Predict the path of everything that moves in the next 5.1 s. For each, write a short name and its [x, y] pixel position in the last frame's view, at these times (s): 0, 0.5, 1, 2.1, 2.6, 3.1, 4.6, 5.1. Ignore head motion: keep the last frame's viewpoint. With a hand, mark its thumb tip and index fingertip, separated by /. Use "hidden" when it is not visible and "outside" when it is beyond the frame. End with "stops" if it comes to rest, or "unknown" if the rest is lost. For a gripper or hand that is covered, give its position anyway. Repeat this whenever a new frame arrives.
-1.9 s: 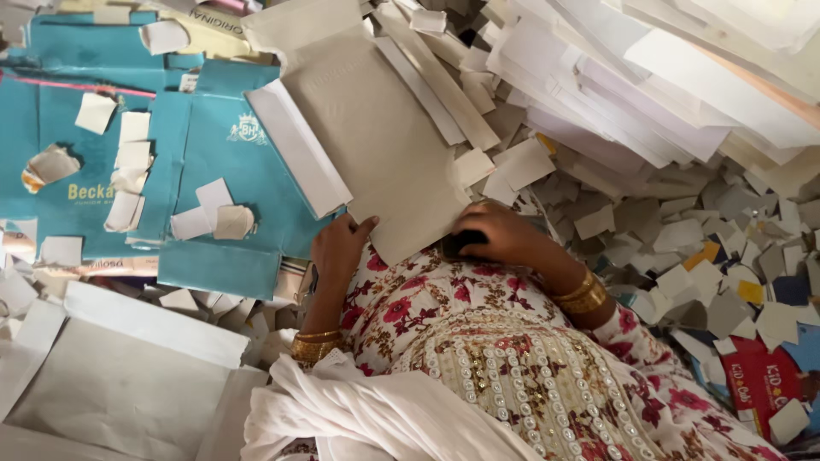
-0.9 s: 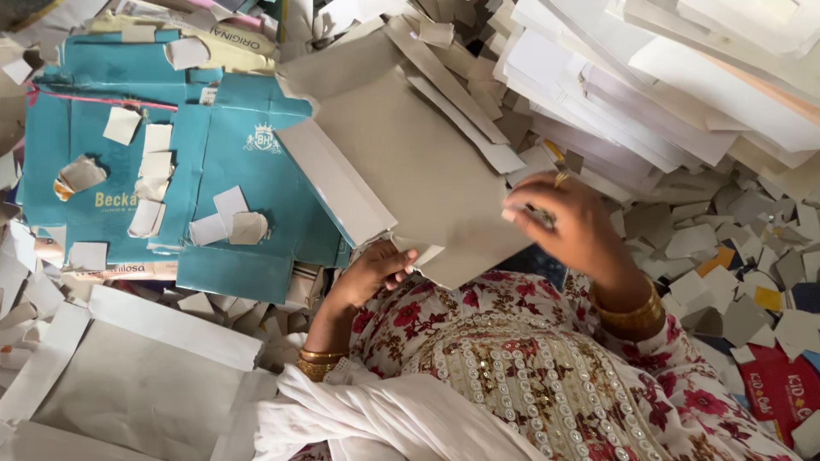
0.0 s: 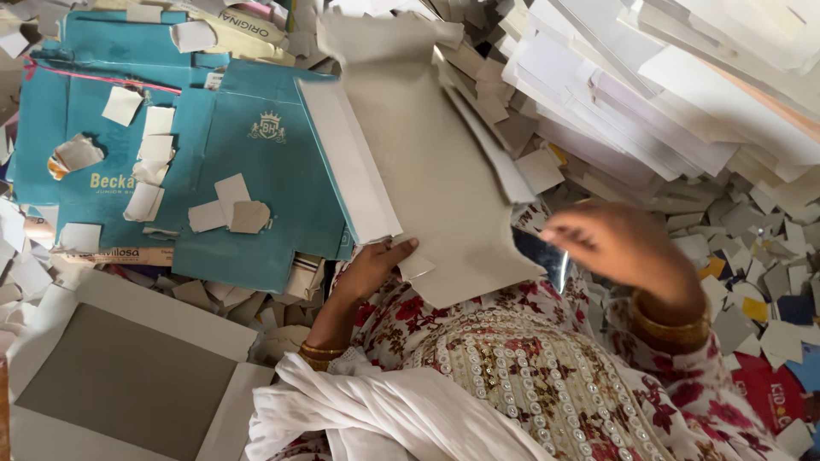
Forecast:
flattened teal carton with letter pattern: [416, 166] [410, 167] [411, 156] [392, 152] [396, 148] [400, 142] [375, 131] [374, 92]
left hand: [413, 243]/[412, 260] [418, 245]/[416, 259] [418, 244]/[412, 267] [339, 245]/[349, 254] [342, 251]/[333, 240] [289, 271]/[289, 266] [160, 206]/[178, 176] outside
right hand: [551, 240]/[546, 235] [579, 255]/[575, 236] [588, 276]/[585, 263] [367, 243]/[346, 209] [368, 242]/[348, 208] [370, 229]/[352, 200] [497, 168]/[488, 163] outside

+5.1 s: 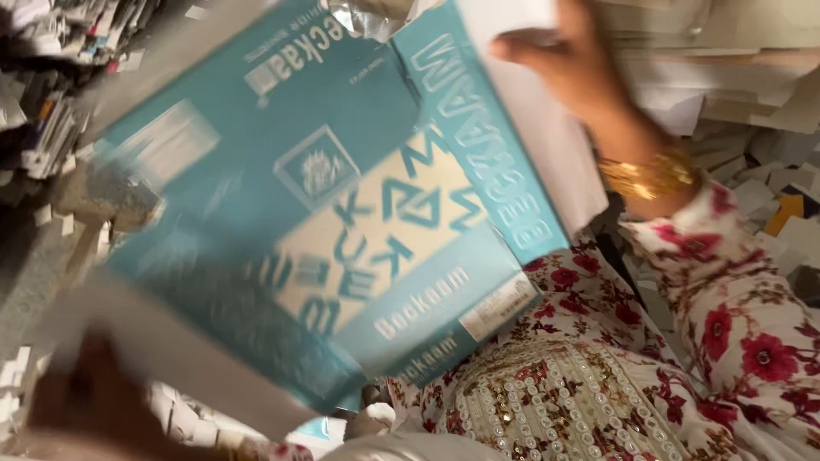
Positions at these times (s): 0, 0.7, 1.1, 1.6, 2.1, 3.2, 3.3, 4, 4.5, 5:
flattened teal carton with letter pattern: [340, 211] [401, 209] [395, 208] [402, 212] [410, 213] [338, 143] [399, 56] hidden hidden hidden
flattened teal carton with crest logo: [297, 330] [297, 330] [297, 330] [297, 330] [297, 330] [297, 330] [297, 330] [297, 330] [300, 329] [285, 316]
left hand: [123, 314]/[111, 324] [466, 294]/[439, 261] [467, 293]/[440, 259] [467, 289]/[440, 256] [464, 290]/[437, 262] [461, 317]/[405, 274] [458, 315]/[407, 273] [448, 308]/[415, 275] [382, 309]/[338, 303] [321, 281]/[317, 279]
right hand: [497, 46]/[507, 9] [475, 126]/[474, 77] [364, 117]/[369, 75] [407, 195]/[405, 169] [481, 188]/[498, 160] [452, 195]/[438, 176] [474, 154]/[460, 135] [595, 109]/[592, 98] [503, 184]/[506, 190] [467, 231]/[471, 228]

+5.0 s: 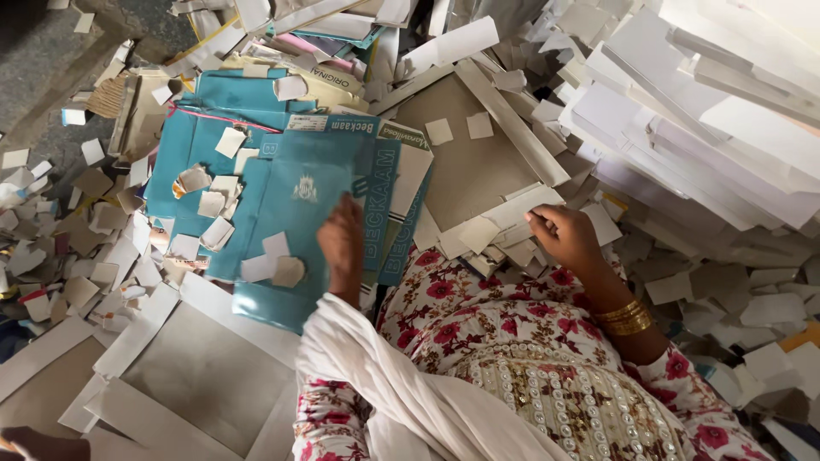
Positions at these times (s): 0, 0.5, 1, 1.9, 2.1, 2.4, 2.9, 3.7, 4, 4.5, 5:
flattened teal carton with crest logo: [305, 224] [279, 160] [462, 192] [422, 164] [414, 160] [423, 165] [424, 162] [441, 168] [433, 169] [377, 162] [322, 156]
small white cardboard flap: hidden hidden hidden [440, 219] [445, 220] [458, 220] [470, 170] [286, 115] [234, 122] stops
small white cardboard flap: hidden hidden hidden [485, 191] [485, 191] [485, 191] [492, 191] [296, 121] [266, 99] stops
left hand: [352, 204]/[348, 200] [155, 228]/[173, 215] [411, 205]/[377, 178] [340, 219]/[328, 206] [431, 227]/[416, 194] [452, 238]/[442, 202] [456, 175]/[451, 168] [347, 159]/[285, 152] [362, 176]/[334, 166] [315, 209]/[319, 197] [311, 207]/[299, 189]
right hand: [526, 219]/[529, 218] [543, 201]/[538, 198] [480, 282]/[465, 239] [484, 284]/[470, 249] [477, 278]/[470, 258] [482, 279]/[481, 268] [479, 281]/[482, 272] [481, 281]/[486, 272] [483, 293]/[476, 263] [538, 169]/[542, 145] [548, 207]/[558, 177]

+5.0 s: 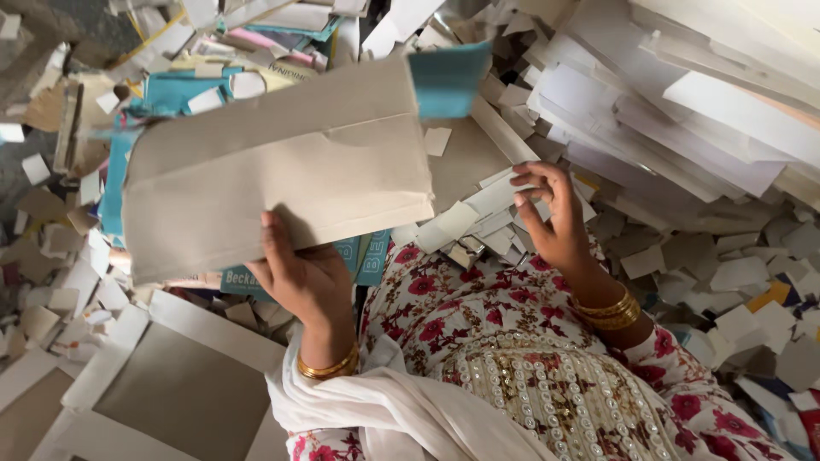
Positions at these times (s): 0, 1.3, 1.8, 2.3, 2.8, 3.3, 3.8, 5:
flattened teal carton with crest logo: [282, 166] [399, 139] [391, 146] [381, 149] stops
white cardboard flap with teal edge: hidden [416, 205] [415, 212] [402, 198] [466, 208] [503, 228] stops
small white cardboard flap: hidden [353, 207] [359, 207] [357, 206] [354, 207] [324, 211] [353, 205] [355, 203]
left hand: [272, 224]/[258, 205] [381, 238]/[380, 230] [398, 240]/[380, 223] [382, 220]/[343, 204] [384, 216]/[343, 202] [337, 205]/[331, 203] [381, 214]/[353, 191] [378, 213]/[340, 192]
right hand: [518, 200]/[525, 170] [472, 180]/[481, 151] [442, 237]/[436, 208] [418, 209]/[422, 191] [488, 198]/[497, 193] [448, 229]/[460, 219] [432, 249]/[405, 231] [435, 250]/[409, 232]

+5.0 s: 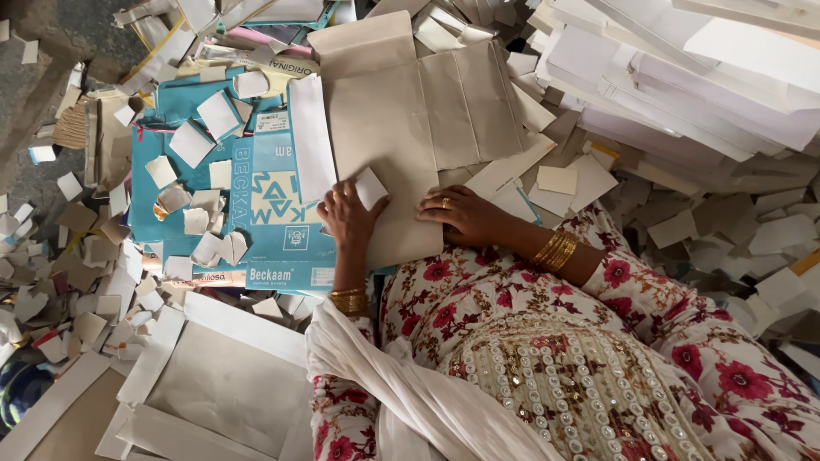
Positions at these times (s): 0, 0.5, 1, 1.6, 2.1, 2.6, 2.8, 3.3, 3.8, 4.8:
flattened teal carton with crest logo: [382, 134] [382, 138] [377, 140] [463, 121] [508, 155] [444, 156] [440, 155] [419, 157] [382, 131] [392, 155]
small white cardboard flap: [365, 190] [331, 192] [303, 226] [256, 240] stops
left hand: [389, 197]/[349, 179] [324, 195]/[322, 187] [285, 209]/[299, 209] [229, 204]/[219, 190] [336, 159]/[329, 134] [334, 196]/[292, 185] [329, 199]/[294, 188] [301, 211]/[272, 205] [264, 215]/[225, 213] [292, 224]/[257, 219]
right hand: [447, 232]/[418, 216] [442, 230]/[420, 215] [448, 230]/[420, 217] [597, 85]/[588, 76] outside [421, 95]/[424, 44] [443, 157]/[442, 122] [532, 164]/[550, 179] [492, 190]/[488, 161] [492, 197]/[483, 155]

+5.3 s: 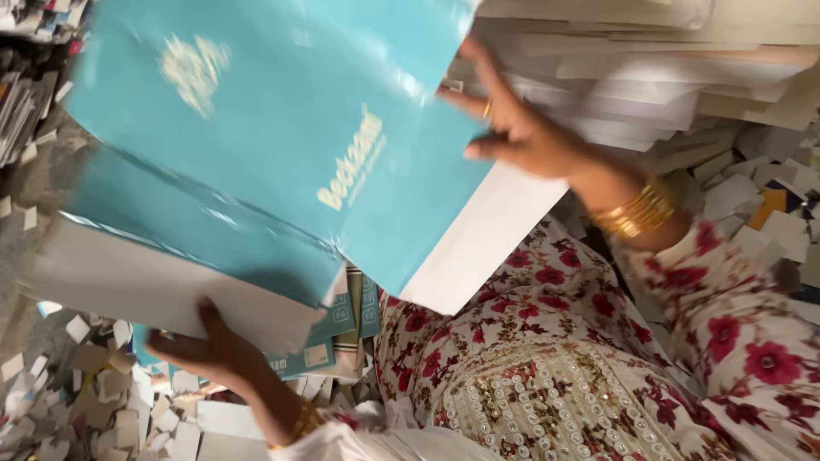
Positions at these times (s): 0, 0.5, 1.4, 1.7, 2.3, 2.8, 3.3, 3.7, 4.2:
flattened teal carton with letter pattern: [248, 304] [248, 304] [262, 299] [232, 317] [247, 300] [247, 223] [331, 229] [332, 219] [337, 215]
right hand: [470, 147]/[483, 46] outside [443, 147]/[450, 151] [412, 222]/[410, 217] [431, 226]/[429, 222] [439, 197]/[422, 187] [439, 216]/[438, 213] [420, 240]/[409, 220] [434, 239]/[422, 222]

